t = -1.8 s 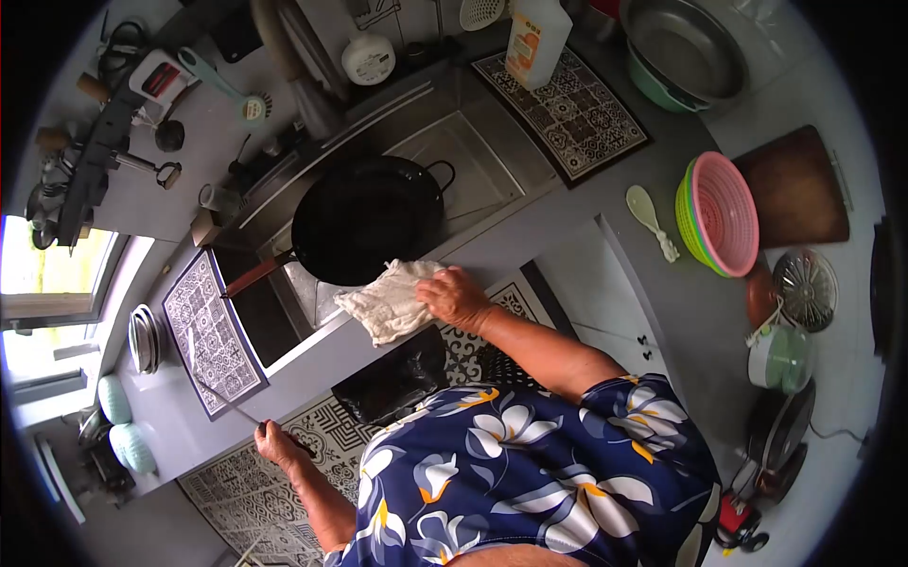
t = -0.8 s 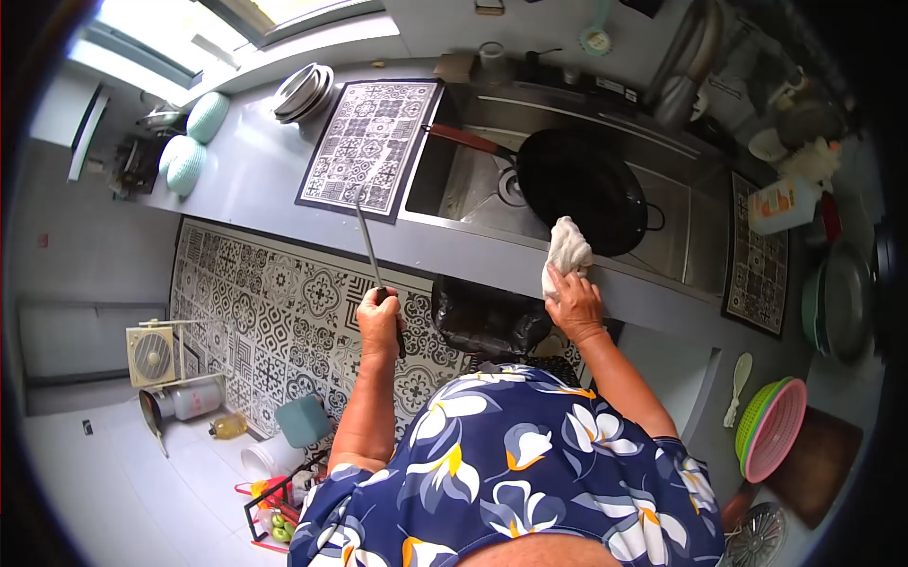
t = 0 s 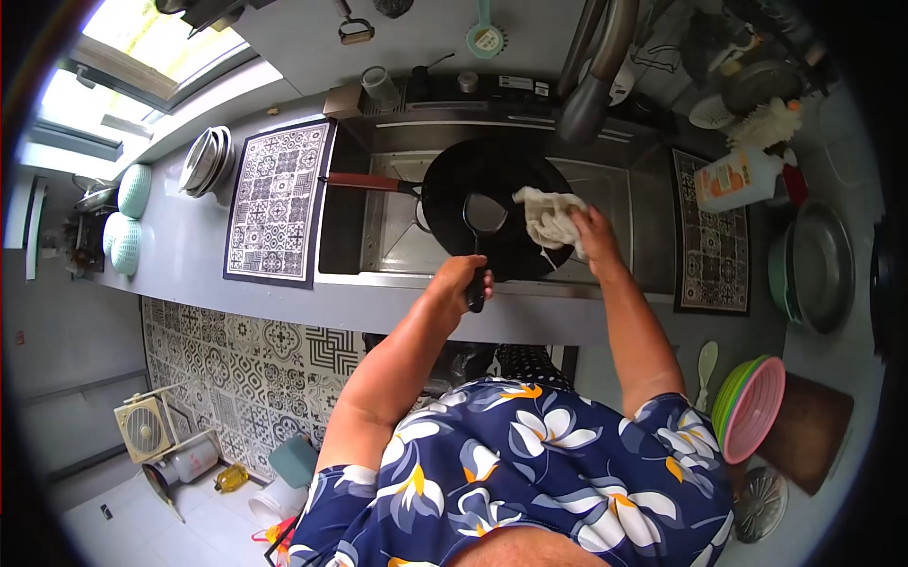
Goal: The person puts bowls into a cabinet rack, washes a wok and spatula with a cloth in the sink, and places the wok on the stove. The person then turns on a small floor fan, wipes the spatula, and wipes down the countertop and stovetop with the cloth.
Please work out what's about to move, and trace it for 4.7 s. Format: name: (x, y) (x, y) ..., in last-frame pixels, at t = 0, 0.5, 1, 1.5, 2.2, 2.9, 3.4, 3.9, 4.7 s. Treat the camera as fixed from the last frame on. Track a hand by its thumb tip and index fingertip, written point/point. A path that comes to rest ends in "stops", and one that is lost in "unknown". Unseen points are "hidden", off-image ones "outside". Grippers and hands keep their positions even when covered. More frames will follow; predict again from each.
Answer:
metal spatula with black handle: (477, 248) (503, 223) (481, 225) (483, 236) (509, 232) (462, 241) (460, 247) (474, 250) (494, 220)
white dishcloth: (550, 220) (524, 198) (493, 211) (512, 199) (494, 190) (495, 203) (515, 189) (496, 189) (496, 177)
left hand: (482, 259)/(482, 267) (505, 231)/(508, 238) (499, 238)/(501, 243) (498, 245)/(500, 250) (518, 239)/(521, 245) (460, 280)/(452, 271) (451, 276)/(443, 276) (463, 279)/(455, 282) (498, 240)/(489, 242)
right hand: (570, 212)/(565, 209) (514, 231)/(520, 198) (510, 238)/(499, 209) (520, 210)/(515, 189) (496, 209)/(497, 188) (501, 218)/(500, 199) (515, 192)/(518, 182) (496, 198)/(496, 188) (505, 166)/(500, 153)

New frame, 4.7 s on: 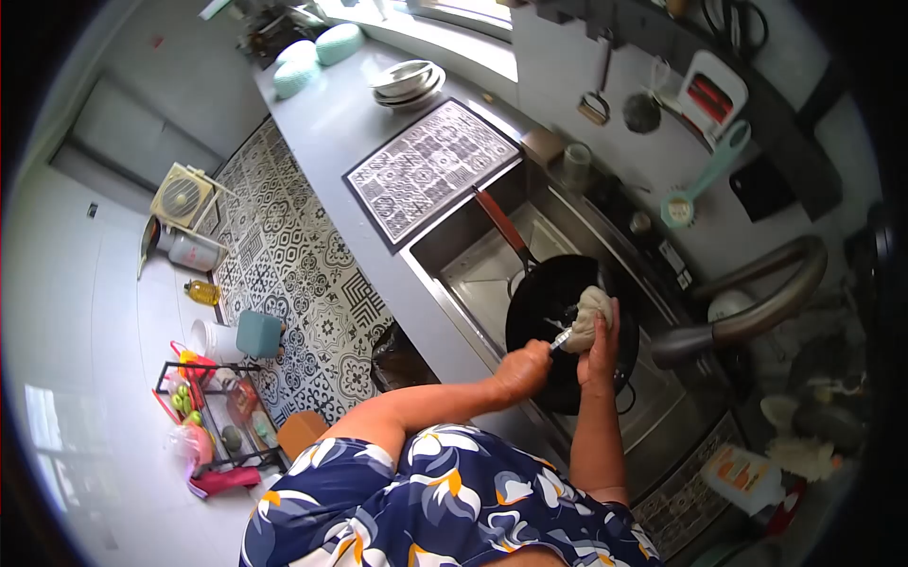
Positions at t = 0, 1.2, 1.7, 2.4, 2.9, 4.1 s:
metal spatula with black handle: (558, 343) (550, 277) (541, 263) (446, 198) (386, 162) (411, 167)
white dishcloth: (589, 318) (555, 349) (572, 360) (568, 350) (558, 355) (581, 321)
left hand: (546, 360)/(540, 354) (558, 272)/(566, 289) (554, 268)/(561, 281) (435, 218)/(439, 216) (378, 176)/(383, 177) (508, 234)/(527, 222)
right hand: (602, 318)/(610, 303) (546, 364)/(552, 343) (561, 372)/(579, 352) (560, 363)/(571, 342) (555, 372)/(564, 347) (584, 338)/(583, 316)

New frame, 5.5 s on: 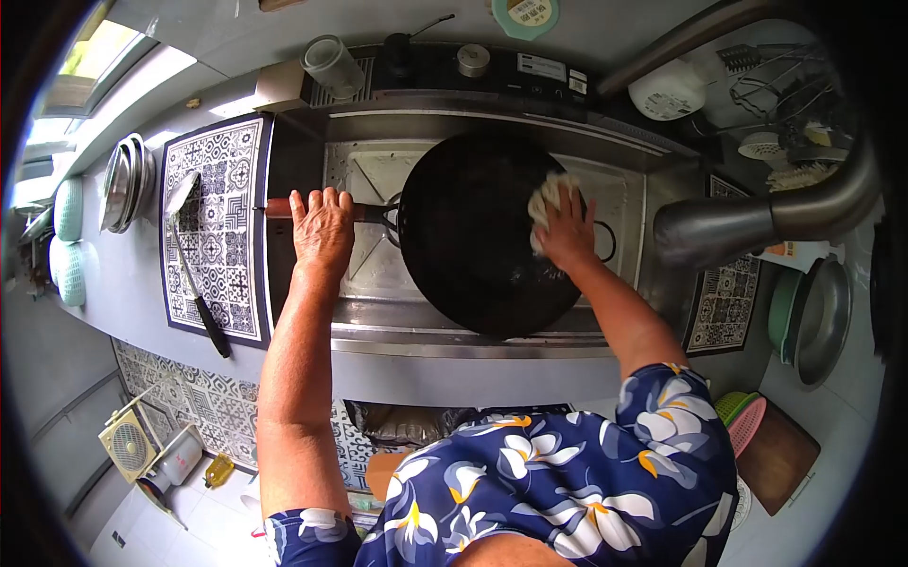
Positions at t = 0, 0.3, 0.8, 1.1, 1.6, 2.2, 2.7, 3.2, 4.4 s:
white dishcloth: (553, 206) (478, 280) (517, 212) (518, 254) (440, 284) (536, 206) (500, 206) (523, 245) (586, 283)
left hand: (338, 213)/(340, 204) (340, 212)/(341, 203) (339, 211)/(340, 202) (340, 212)/(340, 205) (342, 210)/(341, 204) (340, 210)/(340, 203) (375, 237)/(358, 187) (505, 277)/(507, 279) (605, 280)/(600, 240)
right hand: (539, 227)/(543, 201) (474, 293)/(464, 267) (504, 242)/(509, 207) (531, 274)/(516, 254) (462, 305)/(445, 277) (528, 227)/(534, 193) (485, 237)/(485, 202) (529, 238)/(527, 224) (633, 227)/(576, 201)

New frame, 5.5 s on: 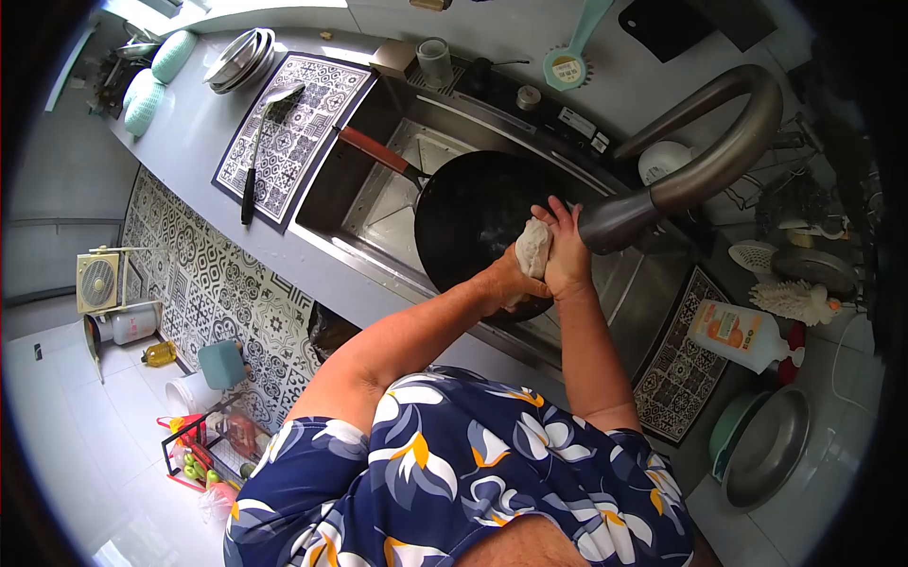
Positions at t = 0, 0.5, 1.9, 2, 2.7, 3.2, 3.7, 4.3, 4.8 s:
white dishcloth: (533, 249) (555, 273) (496, 243) (495, 236) (523, 262) (532, 267) (540, 273) (525, 273) (500, 271)
left hand: (554, 294)/(542, 252) (570, 286)/(580, 285) (507, 240)/(519, 233) (508, 246)/(515, 227) (547, 288)/(543, 278) (512, 267)/(499, 237) (555, 301)/(572, 278) (532, 302)/(531, 292) (507, 284)/(490, 270)
right hand: (572, 206)/(550, 201) (602, 221)/(560, 182) (531, 276)/(532, 250) (573, 252)/(574, 230) (515, 242)/(512, 224) (516, 218)/(517, 211) (585, 232)/(526, 184) (512, 257)/(496, 246) (504, 244)/(499, 231)

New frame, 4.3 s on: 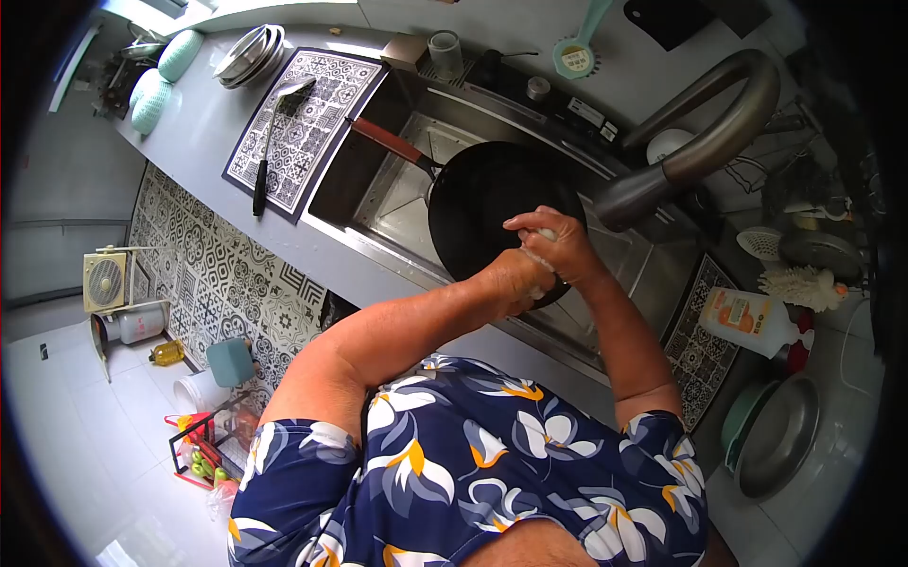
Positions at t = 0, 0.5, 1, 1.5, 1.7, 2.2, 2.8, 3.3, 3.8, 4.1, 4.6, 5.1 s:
black wok with wooden handle: (505, 224) (505, 224) (505, 224) (508, 220) (515, 226) (456, 263) (328, 306) (173, 395) (148, 374) (126, 312) (96, 280) (83, 220)
white dishcloth: (541, 255) (514, 258) (481, 197) (395, 114) (412, 82) outside hidden (97, 424) (112, 422) (93, 379) (75, 354) (61, 276)
left hand: (548, 284)/(547, 275) (521, 271)/(504, 257) (475, 205)/(464, 189) (415, 127)/(410, 117) (433, 108)/(425, 93) (338, 26)/outside unknown
right hand: (528, 238)/(513, 228) (518, 231)/(512, 219) (569, 225)/(572, 224) (599, 268)/(593, 273) (596, 274)/(593, 278) (518, 276)/(511, 278) (474, 274)/(469, 270) (275, 299)/(271, 291) (180, 270)/(181, 273) (158, 219)/(158, 223) (116, 207)/(116, 211) (106, 160)/(106, 161)

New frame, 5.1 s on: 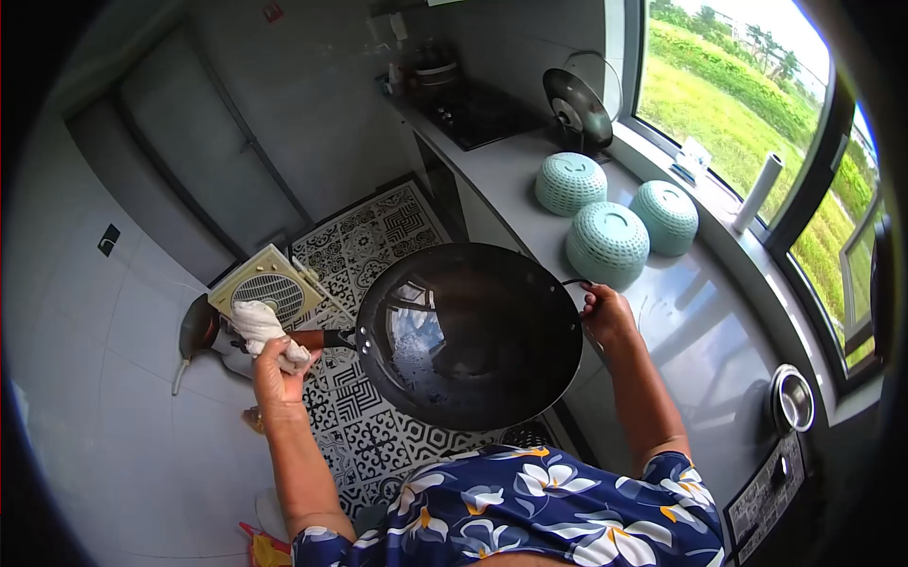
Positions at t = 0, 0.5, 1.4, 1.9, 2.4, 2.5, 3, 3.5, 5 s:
black wok with wooden handle: (468, 336) (428, 189) (433, 103) (475, 85) (494, 97) (496, 97) (471, 76) stops
white dishcloth: (265, 333) (290, 209) (358, 97) (415, 73) (436, 79) (434, 78) (429, 77) (440, 77) (496, 91)
left hand: (282, 340)/(277, 327) (303, 210)/(300, 210) (365, 100)/(364, 100) (419, 73)/(419, 74) (438, 82)/(439, 82) (437, 79)/(438, 78) (428, 79)/(434, 78) (436, 75)/(443, 77) (426, 90)/(428, 86)
right hand: (590, 284)/(586, 285) (511, 167)/(516, 170) (513, 103)/(512, 105) (547, 91)/(545, 91) (571, 114)/(569, 115) (574, 113)/(574, 115) (489, 71)/(495, 73) (444, 72)/(449, 73) (501, 77)/(508, 83)

